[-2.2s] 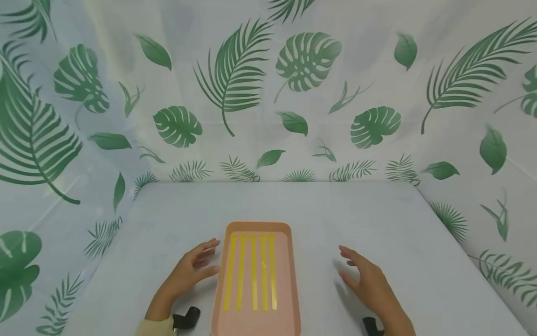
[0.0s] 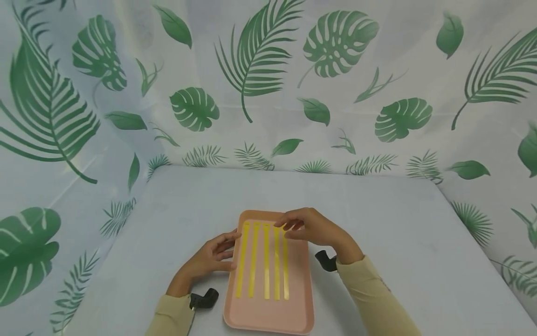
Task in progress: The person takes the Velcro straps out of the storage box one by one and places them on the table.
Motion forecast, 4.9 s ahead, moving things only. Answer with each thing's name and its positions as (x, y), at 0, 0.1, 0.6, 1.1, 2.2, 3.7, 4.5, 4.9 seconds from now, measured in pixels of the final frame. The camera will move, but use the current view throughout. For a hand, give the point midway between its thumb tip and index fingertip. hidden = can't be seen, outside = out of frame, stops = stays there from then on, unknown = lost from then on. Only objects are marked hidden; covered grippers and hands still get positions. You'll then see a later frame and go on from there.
yellow Velcro strap: (243, 259) (243, 259) (243, 259) (243, 259) (243, 259) (248, 242) (286, 212) (308, 204)
right hand: (291, 231) (286, 232) (267, 235) (255, 243) (251, 250) (261, 233) (297, 215) (317, 209)

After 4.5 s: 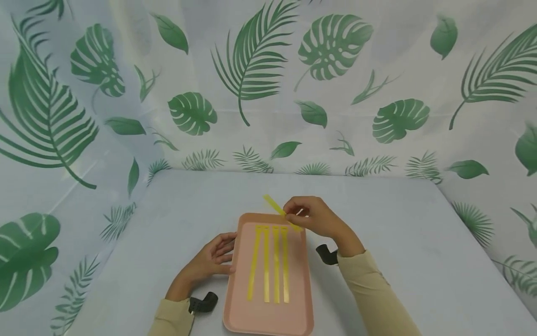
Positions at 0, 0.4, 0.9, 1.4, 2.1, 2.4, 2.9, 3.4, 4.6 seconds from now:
yellow Velcro strap: (284, 214) (308, 207) (326, 212) (330, 220) (328, 235) (328, 238) (326, 238) (311, 237) (311, 237)
right hand: (294, 217) (315, 211) (331, 213) (335, 222) (332, 235) (333, 238) (332, 227) (322, 226) (279, 230)

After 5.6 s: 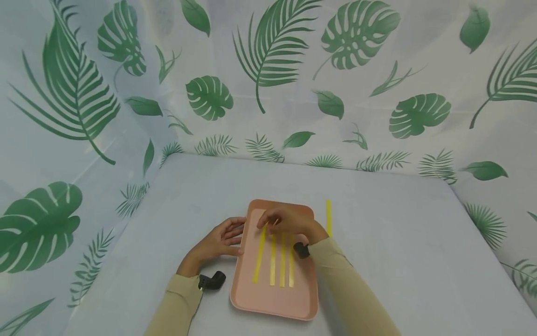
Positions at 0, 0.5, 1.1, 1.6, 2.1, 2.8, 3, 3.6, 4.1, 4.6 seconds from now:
yellow Velcro strap: (260, 249) (260, 249) (261, 248) (258, 239) (262, 220) (277, 207) (283, 207) (304, 211) (320, 212) (333, 216)
right hand: (272, 228) (271, 233) (270, 235) (269, 227) (270, 222) (286, 212) (292, 209) (313, 208) (330, 210) (343, 212)

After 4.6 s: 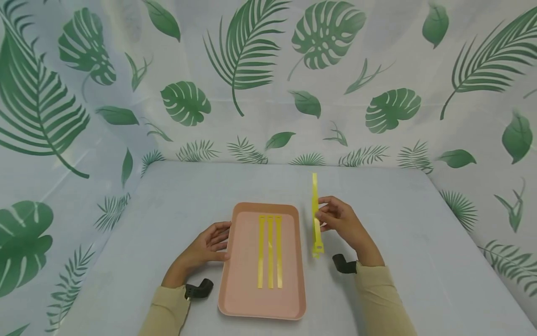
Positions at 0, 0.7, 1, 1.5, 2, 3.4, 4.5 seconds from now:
yellow Velcro strap: (315, 214) (330, 217) (333, 222) (335, 228) (335, 227) (319, 214) (319, 214)
right hand: (325, 209) (335, 215) (336, 219) (338, 225) (338, 225) (328, 215) (314, 212)

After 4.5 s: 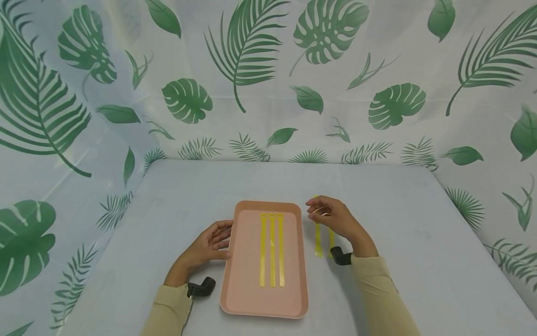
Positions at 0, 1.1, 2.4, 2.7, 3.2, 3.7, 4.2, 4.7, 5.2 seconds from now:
yellow Velcro strap: (263, 250) (263, 250) (263, 250) (263, 250) (263, 250) (262, 250) (259, 248) (252, 231) (258, 216)
right hand: (317, 211) (293, 219) (271, 226) (268, 230) (269, 234) (270, 235) (270, 231) (263, 224) (265, 217)

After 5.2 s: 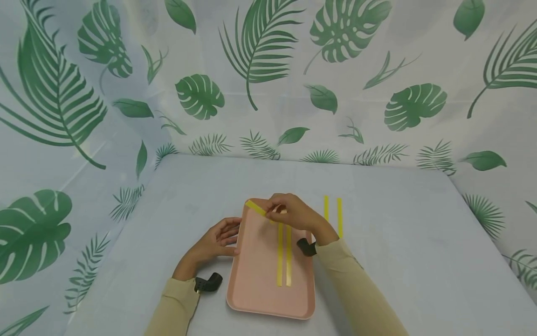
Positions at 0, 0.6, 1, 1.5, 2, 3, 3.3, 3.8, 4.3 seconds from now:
yellow Velcro strap: (267, 215) (277, 200) (288, 205) (306, 209) (325, 213) (349, 219) (353, 224) (354, 232) (355, 232)
right hand: (274, 216) (288, 209) (298, 208) (316, 211) (335, 215) (359, 220) (362, 224) (363, 232) (367, 232)

